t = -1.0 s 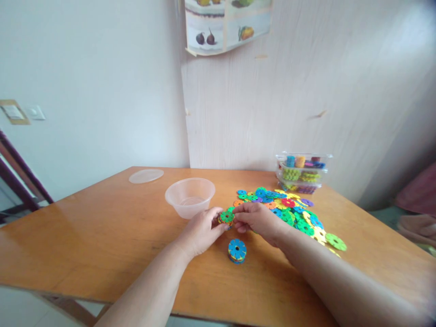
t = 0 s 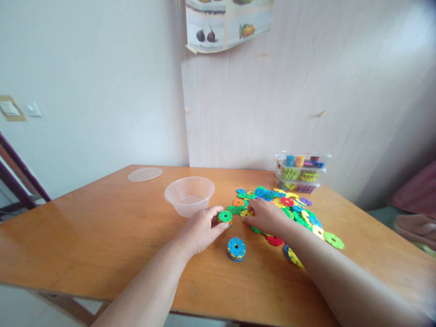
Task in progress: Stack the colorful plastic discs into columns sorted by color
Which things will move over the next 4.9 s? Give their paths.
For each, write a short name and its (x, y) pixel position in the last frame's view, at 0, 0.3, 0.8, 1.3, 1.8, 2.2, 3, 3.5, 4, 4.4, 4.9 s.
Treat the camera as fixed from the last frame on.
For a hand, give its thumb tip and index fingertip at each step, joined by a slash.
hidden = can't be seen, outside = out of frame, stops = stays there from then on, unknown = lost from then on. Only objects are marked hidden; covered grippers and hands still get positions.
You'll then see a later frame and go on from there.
yellow plastic disc: (245, 213) (245, 213) (230, 212) (226, 215) (226, 215) (226, 215) hidden hidden hidden hidden hidden
green plastic disc: (256, 230) (256, 230) (256, 230) (256, 230) (255, 224) (240, 213) (225, 215) (225, 215) hidden hidden hidden
lime green plastic disc: hidden (266, 232) (266, 232) (266, 232) (266, 232) (266, 232) (266, 232) (244, 216) (226, 215) stops
red plastic disc: (275, 240) (275, 240) (275, 240) (275, 240) (275, 240) (275, 240) (275, 240) (275, 240) (275, 240) (273, 237) (261, 233)
right hand: (247, 218)/(251, 215) (246, 218)/(252, 214) (236, 209)/(238, 210) (256, 222)/(258, 219) (258, 231)/(256, 222) (245, 211)/(245, 212) (264, 229)/(262, 221) (247, 212)/(248, 213) (240, 213)/(237, 210) (276, 242)/(282, 232) (262, 241)/(267, 231)

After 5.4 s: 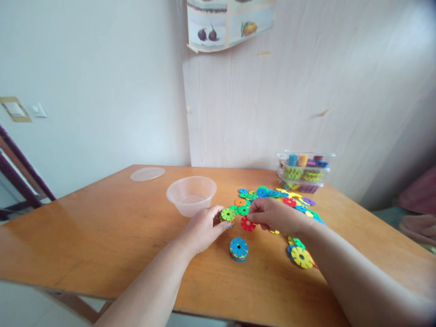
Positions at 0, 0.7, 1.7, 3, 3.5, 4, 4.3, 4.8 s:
red plastic disc: (248, 223) (226, 214) (226, 214) hidden hidden hidden hidden hidden
yellow plastic disc: (275, 231) hidden (260, 221) (227, 212) (227, 212) hidden hidden hidden
blue plastic disc: hidden hidden hidden (264, 214) (237, 209) (228, 213) stops
green plastic disc: (243, 211) (243, 211) (243, 211) (243, 211) (243, 211) (243, 211) (245, 209) (238, 203)
right hand: (250, 220)/(253, 221) (240, 210)/(241, 207) (261, 217)/(266, 218) (264, 220)/(262, 215) (240, 205)/(243, 209) (248, 206)/(246, 205) (245, 213)/(247, 209) (242, 199)/(246, 203)

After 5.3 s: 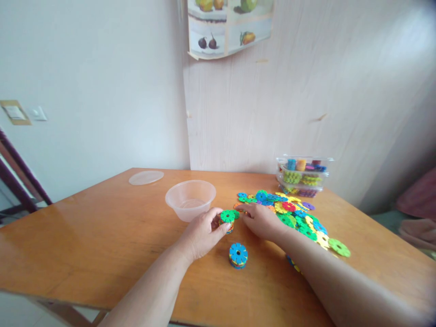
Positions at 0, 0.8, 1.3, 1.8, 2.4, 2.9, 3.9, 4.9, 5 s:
green plastic disc: (236, 214) (246, 231) (234, 213) (227, 216) stops
orange plastic disc: (252, 215) (252, 215) (252, 215) (252, 215) (251, 218) (248, 230) (237, 249) hidden hidden
yellow plastic disc: (297, 267) (297, 267) (297, 267) (297, 267) (297, 267) (297, 267) (299, 256) (237, 248) (237, 248)
left hand: (229, 225)/(229, 218) (229, 226)/(228, 219) (230, 225)/(229, 220) (230, 224)/(228, 219) (228, 229)/(223, 212) (239, 262)/(231, 238) (242, 262)/(235, 247) stops
right hand: (242, 215)/(237, 213) (250, 237)/(251, 230) (239, 207)/(243, 208) (258, 208)/(256, 207) (254, 216)/(256, 213) (248, 224)/(255, 227) (298, 263)/(296, 252) (290, 239)/(292, 242) (303, 244)/(308, 250)

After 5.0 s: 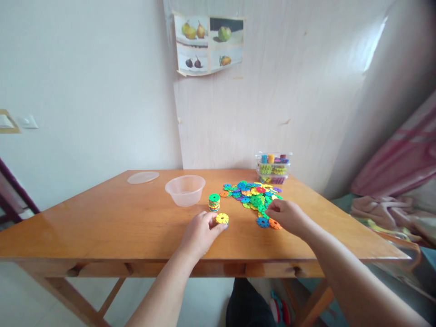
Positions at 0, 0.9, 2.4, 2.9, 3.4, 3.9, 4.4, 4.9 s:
orange plastic disc: (274, 223) (233, 214) (219, 219) hidden hidden hidden hidden hidden
blue plastic disc: (263, 222) hidden (226, 214) (221, 218) (221, 218) (221, 218) (221, 218) hidden
green plastic disc: hidden hidden hidden hidden hidden (267, 216) (250, 213) (222, 218)
right hand: (267, 212)/(271, 216) (238, 209)/(241, 214) (231, 211)/(235, 214) (235, 215)/(238, 219) (250, 207)/(251, 211) (268, 211)/(273, 205) (250, 207)/(249, 214) (232, 207)/(233, 209)

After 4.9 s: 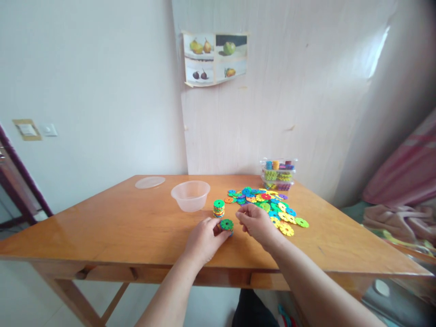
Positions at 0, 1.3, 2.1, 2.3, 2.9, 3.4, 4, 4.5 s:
green plastic disc: hidden hidden (253, 217) (232, 218) (226, 222) (226, 222) (226, 222) hidden
yellow plastic disc: hidden hidden hidden hidden (274, 223) (264, 223) (246, 214) (226, 222)
right hand: (237, 214)/(238, 215) (247, 213)/(248, 216) (250, 221)/(254, 219) (232, 223)/(236, 217) (235, 218)/(233, 220) (263, 228)/(263, 222) (251, 211)/(253, 218) (255, 210)/(256, 212)

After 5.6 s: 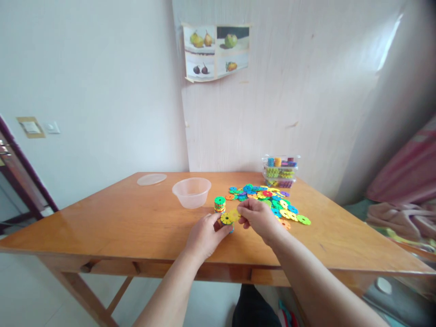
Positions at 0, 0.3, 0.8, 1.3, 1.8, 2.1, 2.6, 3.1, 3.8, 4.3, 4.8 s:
yellow plastic disc: hidden hidden (274, 220) (272, 219) (254, 217) (228, 217) (228, 217) (228, 217) hidden hidden hidden
orange plastic disc: (285, 223) (285, 223) (285, 223) (285, 223) (285, 223) (285, 223) (282, 223) (262, 222) (227, 218) stops
right hand: (238, 209)/(239, 211) (243, 208)/(243, 210) (238, 222)/(233, 219) (272, 216)/(276, 215) (257, 212)/(260, 216) (236, 212)/(237, 213) (278, 218)/(287, 222) (262, 215)/(264, 219) (233, 214)/(236, 216) (260, 205)/(260, 206) (258, 209)/(262, 204)

